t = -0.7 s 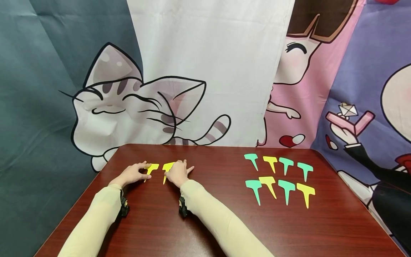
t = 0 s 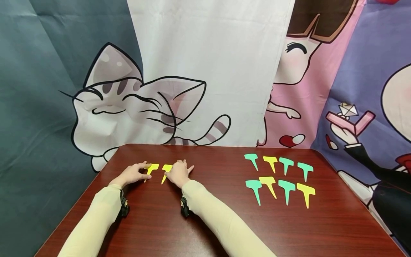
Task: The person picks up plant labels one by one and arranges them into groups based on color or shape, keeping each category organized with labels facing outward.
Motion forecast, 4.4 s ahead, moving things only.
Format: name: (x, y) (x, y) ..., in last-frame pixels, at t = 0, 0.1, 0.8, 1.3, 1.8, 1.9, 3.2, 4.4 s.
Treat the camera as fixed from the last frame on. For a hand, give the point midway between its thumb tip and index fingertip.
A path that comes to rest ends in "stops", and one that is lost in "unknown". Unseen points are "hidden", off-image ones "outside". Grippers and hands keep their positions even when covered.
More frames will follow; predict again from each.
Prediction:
right hand: (166, 175) (166, 176) (172, 170) (177, 169) (189, 165) (192, 165) (225, 165) (265, 171)

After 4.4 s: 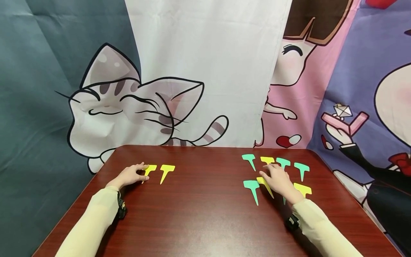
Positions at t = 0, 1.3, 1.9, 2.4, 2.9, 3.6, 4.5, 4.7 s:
right hand: (262, 171) (294, 179) (303, 186) (307, 190) (307, 192) (311, 193) (315, 194) (314, 194)

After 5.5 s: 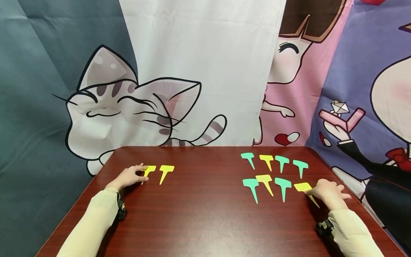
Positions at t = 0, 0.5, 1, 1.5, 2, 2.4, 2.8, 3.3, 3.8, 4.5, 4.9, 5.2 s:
yellow T-shaped plant label: (305, 189) (305, 189) (305, 188) (304, 185) (303, 182) (301, 181) (296, 180) (285, 176) (271, 172) (251, 167) (241, 167) (234, 168)
right hand: (313, 192) (316, 194) (316, 195) (314, 192) (308, 193) (306, 190) (301, 188) (292, 185) (275, 180) (255, 175) (245, 174) (238, 174)

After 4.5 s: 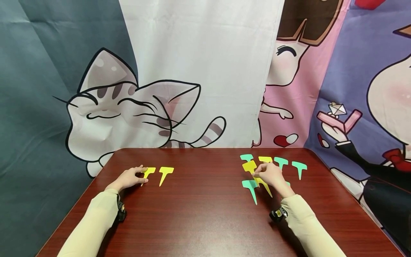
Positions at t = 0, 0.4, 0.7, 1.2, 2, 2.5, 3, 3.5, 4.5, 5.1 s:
yellow T-shaped plant label: (250, 168) (240, 169) (234, 169) (223, 168) (210, 170) (205, 169) (198, 170) (192, 171) (184, 172) (181, 172)
right hand: (254, 176) (245, 175) (237, 175) (226, 174) (215, 175) (209, 175) (202, 175) (195, 176) (185, 177) (183, 174)

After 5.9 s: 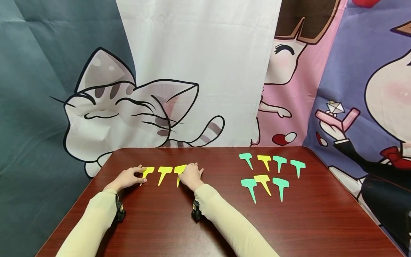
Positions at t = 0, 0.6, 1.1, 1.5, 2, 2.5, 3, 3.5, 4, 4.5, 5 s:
right hand: (180, 177) (180, 175) (179, 175) (179, 177) (178, 179) (183, 174) (194, 167) (209, 165) (223, 164) (241, 163) (256, 165)

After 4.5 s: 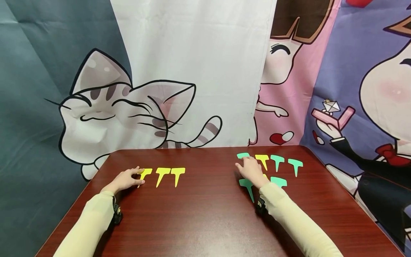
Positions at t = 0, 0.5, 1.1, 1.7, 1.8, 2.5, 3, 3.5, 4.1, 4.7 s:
right hand: (239, 163) (253, 164) (266, 165) (266, 165) (266, 164) (268, 164) (267, 165) (267, 168) (265, 167) (263, 166)

